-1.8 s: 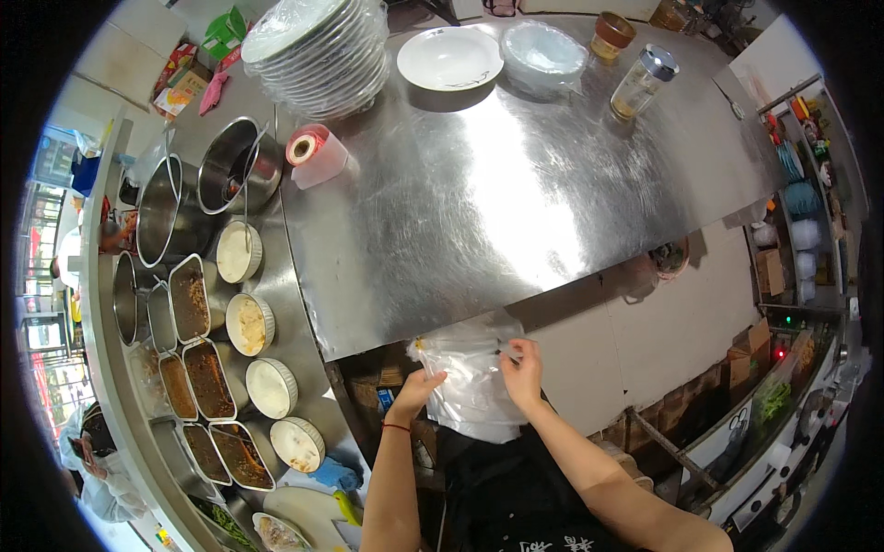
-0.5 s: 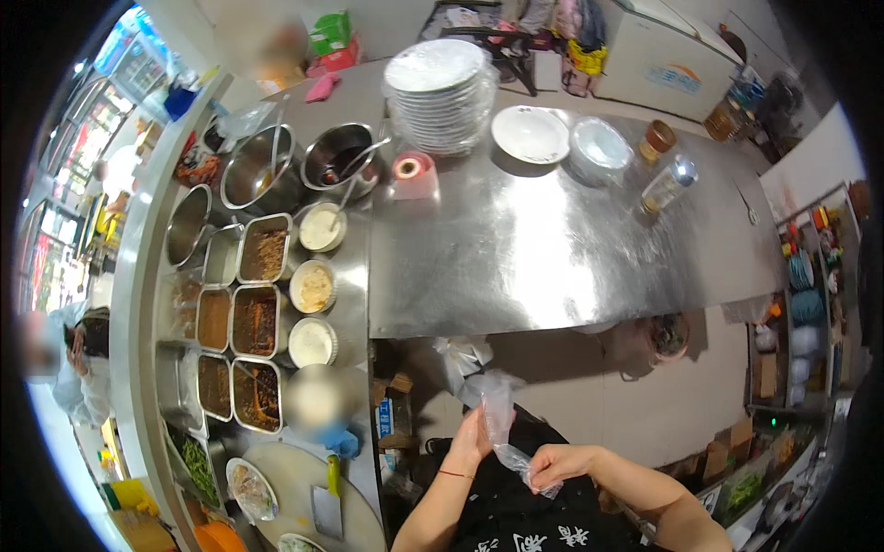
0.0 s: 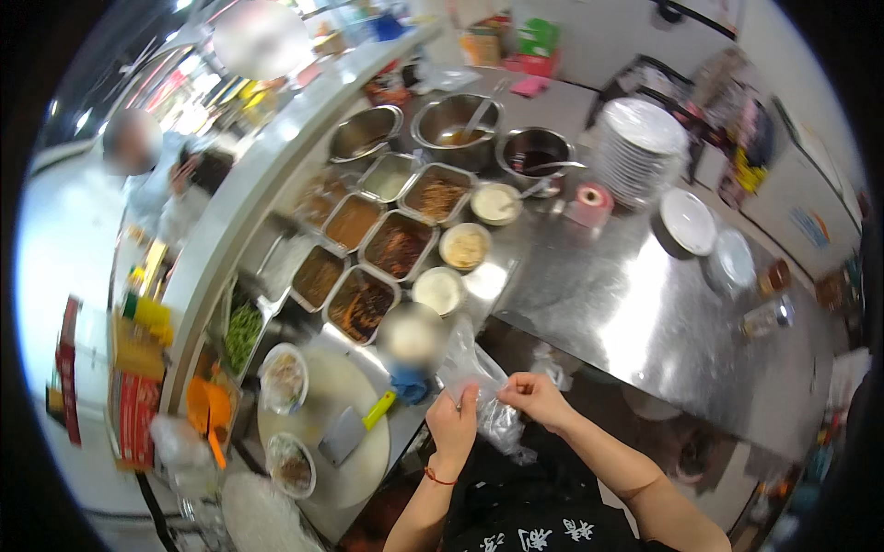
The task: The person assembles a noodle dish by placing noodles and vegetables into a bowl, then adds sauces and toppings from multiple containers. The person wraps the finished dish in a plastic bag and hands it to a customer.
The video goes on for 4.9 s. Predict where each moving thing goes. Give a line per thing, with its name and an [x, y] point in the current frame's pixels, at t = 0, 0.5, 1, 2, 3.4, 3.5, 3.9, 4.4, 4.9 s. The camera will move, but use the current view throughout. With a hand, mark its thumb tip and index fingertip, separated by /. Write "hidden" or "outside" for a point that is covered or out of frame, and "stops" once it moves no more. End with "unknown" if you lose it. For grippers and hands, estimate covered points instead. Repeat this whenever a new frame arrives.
clear plastic carrier bag: [481, 389] [397, 435] [395, 438] [335, 481] [351, 447] [357, 439] [362, 430] [369, 438] [366, 455]
cleaver with yellow-green handle: [349, 431] [349, 431] [349, 431] [352, 444] [409, 416] stops
small bag of noodles with toppings: [283, 378] [283, 378] [283, 378] [283, 378] [283, 378] [283, 378] [283, 378] [271, 402] [348, 444]
left hand: [470, 387]/[465, 387] [373, 442]/[385, 449] [398, 454]/[398, 452] [342, 500]/[342, 499] [327, 485]/[315, 467] [342, 484]/[332, 465] [369, 486]/[344, 466] [380, 480]/[352, 473] [381, 490]/[349, 477]
right hand: [503, 397]/[508, 394] [420, 427]/[423, 433] [406, 443]/[405, 452] [402, 436]/[397, 429] [384, 387]/[374, 387] [385, 381]/[372, 376] [326, 371]/[335, 364] [274, 391]/[277, 387] [351, 426]/[346, 426]

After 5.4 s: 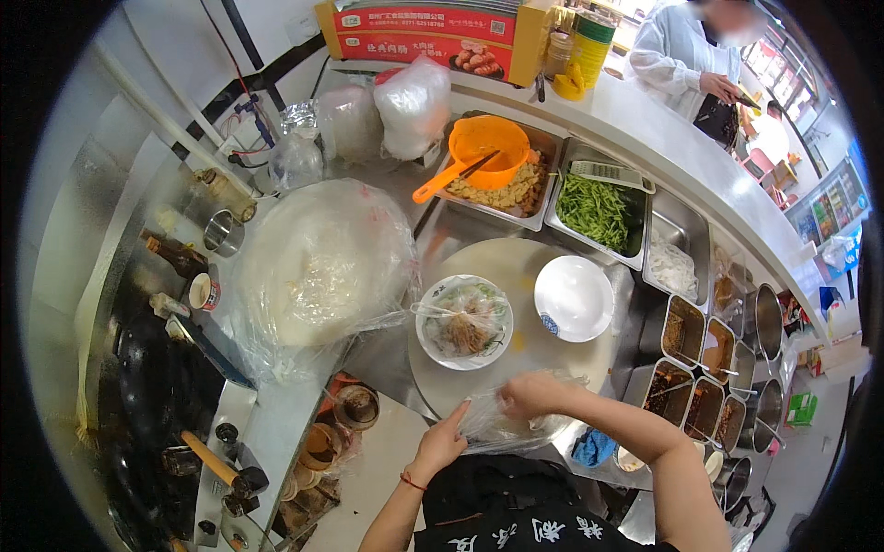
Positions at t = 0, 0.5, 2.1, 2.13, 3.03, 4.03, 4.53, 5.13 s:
clear plastic carrier bag: [504, 422] [505, 413] [545, 395] [540, 396] [553, 409] [582, 420] [565, 397] [554, 387]
small bag of noodles with cucumber and brown topping: [464, 323] [471, 366] hidden hidden hidden hidden hidden hidden
small bag of brown sauce: hidden hidden [716, 273] [713, 289] [529, 395] hidden hidden hidden
left hand: [461, 440]/[466, 403] [455, 430]/[457, 395] [454, 409]/[440, 390] [451, 407]/[436, 389] [515, 455]/[509, 419] [563, 418]/[551, 368] [578, 429]/[565, 383] [573, 424]/[555, 401]
right hand: [510, 403]/[505, 395] [493, 361]/[498, 369] [717, 292]/[716, 290] [723, 292]/[722, 291] [503, 428]/[495, 413] [597, 421]/[601, 379] [568, 404]/[568, 381] [535, 384]/[542, 358]

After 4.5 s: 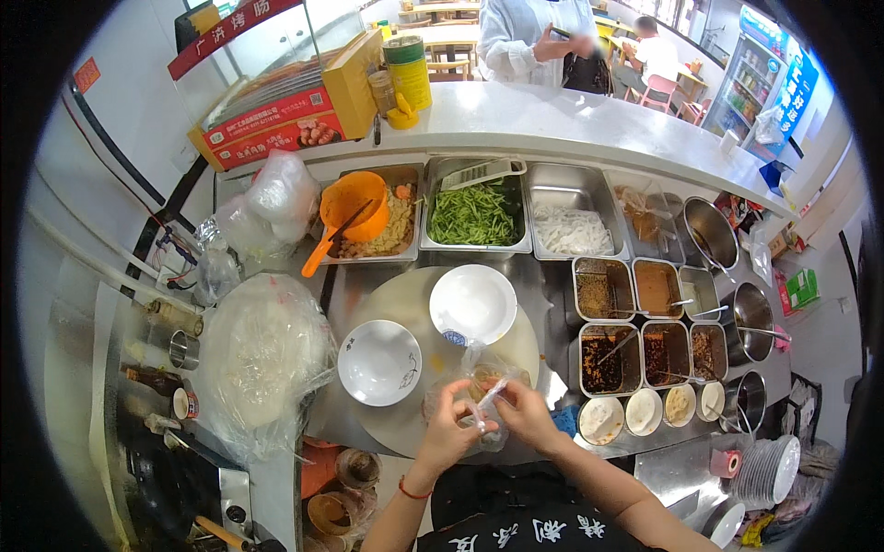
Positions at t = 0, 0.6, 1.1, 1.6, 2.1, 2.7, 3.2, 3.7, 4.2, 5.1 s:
clear plastic carrier bag: [481, 400] [475, 393] [479, 389] [484, 395] [484, 405] [483, 401] [491, 404] [478, 402] [537, 327] [619, 106]
left hand: [497, 427]/[471, 387] [499, 423]/[471, 407] [496, 434]/[478, 411] [493, 417]/[476, 404] [420, 381]/[421, 383] [481, 412]/[456, 375] [456, 360]/[458, 345] [447, 415]/[442, 401] [486, 360]/[478, 324] [445, 427]/[443, 422]
right hand: [492, 405]/[486, 384] [464, 396]/[461, 370] [464, 417]/[466, 413] [474, 419]/[472, 406] [514, 452]/[512, 443] [495, 389]/[482, 385] [480, 442]/[487, 432] [464, 415]/[454, 386] [583, 217]/[589, 213] [603, 124]/[603, 117]

